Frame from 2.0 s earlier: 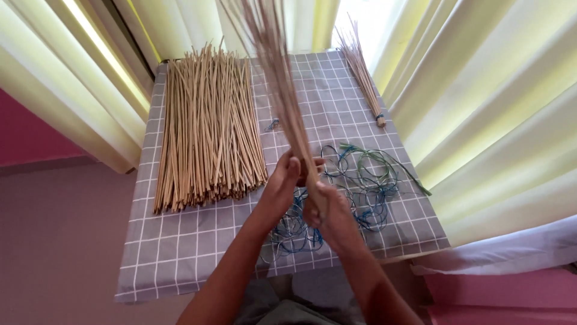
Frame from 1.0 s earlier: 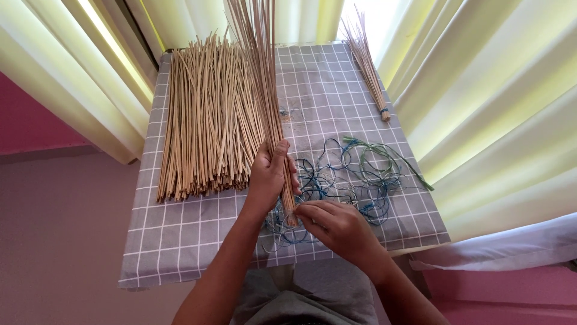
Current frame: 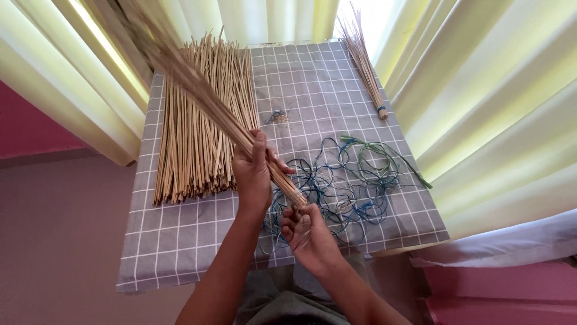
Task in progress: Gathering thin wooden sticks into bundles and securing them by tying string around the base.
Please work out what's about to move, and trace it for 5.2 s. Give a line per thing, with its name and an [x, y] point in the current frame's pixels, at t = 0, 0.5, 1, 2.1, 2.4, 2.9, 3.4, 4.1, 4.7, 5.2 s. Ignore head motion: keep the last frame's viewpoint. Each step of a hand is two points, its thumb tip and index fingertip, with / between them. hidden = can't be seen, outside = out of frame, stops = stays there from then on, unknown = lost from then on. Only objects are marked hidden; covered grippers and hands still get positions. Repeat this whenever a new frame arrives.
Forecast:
bundle of thin wooden sticks: [221, 116] [181, 111] [180, 118] [202, 99] [194, 92] [201, 98] [207, 107] hidden hidden hidden
thin pale binding string: [299, 200] [298, 210] [326, 188] hidden hidden hidden hidden hidden hidden hidden
left hand: [263, 135]/[262, 134] [250, 143]/[251, 137] [224, 142]/[229, 142] [232, 126]/[221, 142] [210, 115]/[203, 126] [215, 108]/[201, 118] [215, 103]/[199, 119] [207, 108]/[195, 101] [201, 103]/[191, 102] [227, 168]/[233, 156]
right hand: [299, 208]/[291, 204] [301, 189]/[290, 187] [331, 194]/[326, 183] [228, 197]/[238, 179] [218, 153]/[228, 152] [222, 125]/[228, 118] [218, 128]/[225, 117] [220, 137]/[223, 121] [222, 131]/[224, 117] [335, 79]/[333, 83]

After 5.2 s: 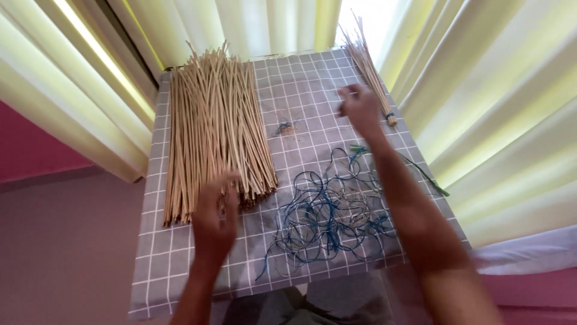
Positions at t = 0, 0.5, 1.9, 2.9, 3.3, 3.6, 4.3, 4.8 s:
bundle of thin wooden sticks: [368, 72] [368, 73] [265, 135] [250, 140] [244, 138] [218, 138] [226, 148] [239, 149]
blue binding string: [389, 116] hidden [308, 238] [294, 241] [292, 238] [275, 235] [271, 241] [282, 236]
left hand: [233, 191]/[239, 177] [280, 258]/[287, 250] [292, 171]/[304, 185] [277, 173]/[292, 186] [274, 171]/[286, 185] [253, 173]/[264, 181] [253, 183]/[263, 181] [266, 174]/[266, 154]
right hand: [339, 90]/[337, 95] [380, 107]/[391, 106] [323, 233]/[316, 225] [309, 252]/[307, 237] [311, 245]/[309, 239] [324, 180]/[326, 175] [306, 119]/[311, 119] [294, 235]/[285, 225]

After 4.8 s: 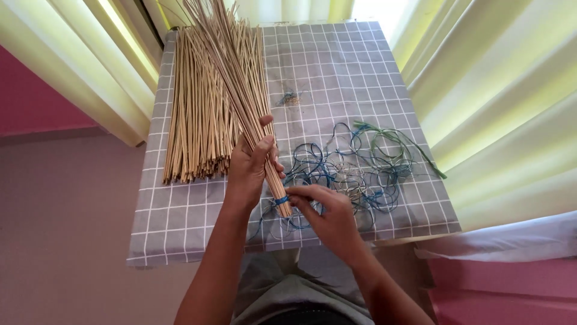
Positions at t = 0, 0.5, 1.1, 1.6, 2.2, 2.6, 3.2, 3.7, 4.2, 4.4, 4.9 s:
bundle of thin wooden sticks: [245, 108] [258, 111] [268, 110] [252, 109] [258, 110] [263, 110] [217, 108] [164, 105] [150, 105] [115, 109] [45, 139]
blue binding string: [281, 200] [281, 208] [282, 210] [281, 204] [278, 209] [276, 209] [289, 190] [264, 185] [251, 189] [240, 184] [289, 184]
left hand: [271, 136]/[271, 117] [277, 140]/[281, 126] [283, 142]/[289, 130] [274, 138]/[276, 125] [277, 141]/[279, 129] [278, 143]/[280, 135] [253, 130]/[256, 122] [226, 137]/[215, 127] [212, 139]/[203, 129] [189, 134]/[178, 125] [101, 134]/[94, 134]
right hand: [293, 197]/[285, 188] [293, 210]/[285, 203] [288, 214]/[285, 210] [285, 226]/[288, 226] [287, 213]/[284, 208] [284, 217]/[283, 211] [299, 205]/[297, 202] [296, 199]/[295, 197] [256, 199]/[254, 185] [272, 190]/[270, 182] [295, 190]/[297, 189]

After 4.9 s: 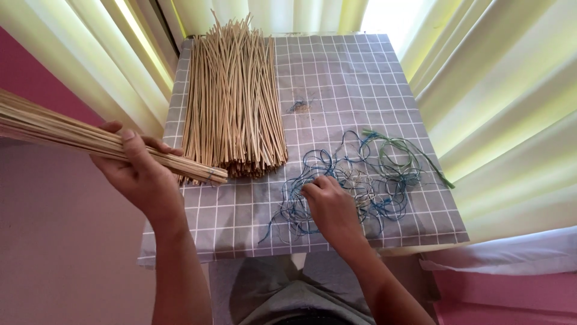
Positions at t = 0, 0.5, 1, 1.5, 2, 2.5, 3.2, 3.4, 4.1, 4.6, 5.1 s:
bundle of thin wooden sticks: [77, 135] [118, 110] [128, 112] [138, 113] [235, 116] [278, 103] [230, 84] [233, 88] hidden hidden hidden
left hand: [127, 133]/[120, 133] [191, 144]/[177, 134] [196, 137]/[185, 128] [200, 141]/[191, 134] [273, 154]/[273, 152] [315, 148]/[286, 151] [240, 90]/[226, 102] [240, 96]/[227, 105] [207, 72]/[190, 84] [230, 91]/[211, 91] [227, 104]/[216, 99]
right hand: [304, 193]/[306, 193] [303, 188]/[293, 173] [275, 195]/[271, 191] [297, 191]/[287, 173] [274, 204]/[274, 168] [290, 205]/[288, 186] [267, 155]/[268, 146] [263, 148]/[265, 142] [248, 107]/[259, 101] [237, 107]/[251, 96] [253, 114]/[255, 97]

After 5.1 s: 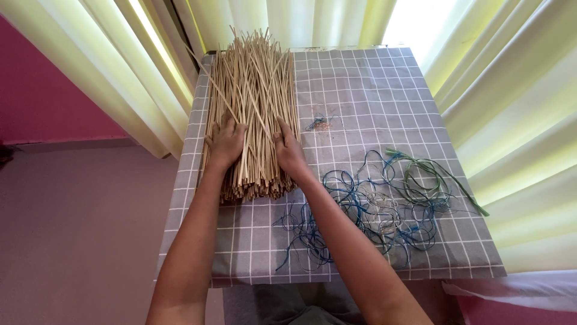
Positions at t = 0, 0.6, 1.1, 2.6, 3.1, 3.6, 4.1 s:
left hand: [247, 124]/[235, 117] [261, 119]/[249, 106] [273, 124]/[248, 104] [274, 124]/[249, 106] [276, 125]/[251, 104] [276, 119]/[249, 107] [274, 119]/[271, 109]
right hand: [272, 134]/[274, 117] [272, 135]/[277, 119] [270, 139]/[272, 121] [307, 129]/[305, 125] [318, 112]/[313, 105] [292, 127]/[292, 124] [331, 131]/[329, 132]

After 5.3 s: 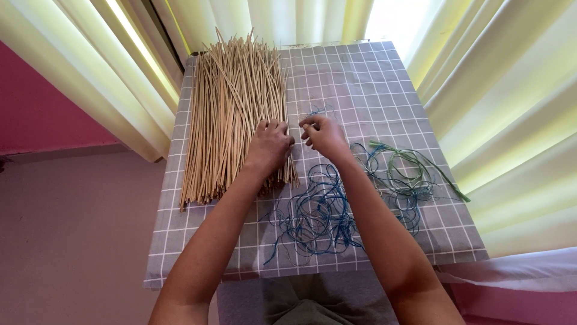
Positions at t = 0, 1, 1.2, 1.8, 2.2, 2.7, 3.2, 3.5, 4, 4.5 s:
single thin wooden stick: hidden hidden hidden hidden hidden hidden [244, 115] [261, 123] [306, 118] [311, 109]
left hand: [291, 147]/[289, 144] [264, 107]/[259, 112] [254, 134]/[242, 135] [332, 82]/[330, 65] [270, 90]/[274, 87] [255, 132]/[239, 134] [250, 127]/[247, 135] [268, 133]/[267, 140] [264, 143]/[259, 148] [266, 141]/[255, 146]
right hand: [306, 127]/[301, 125] [308, 156]/[305, 148] [325, 206]/[311, 201] [344, 80]/[330, 69] [354, 100]/[362, 103] [311, 172]/[300, 172] [300, 170]/[287, 174] [284, 155]/[267, 168] [314, 176]/[305, 168] [318, 175]/[309, 163]

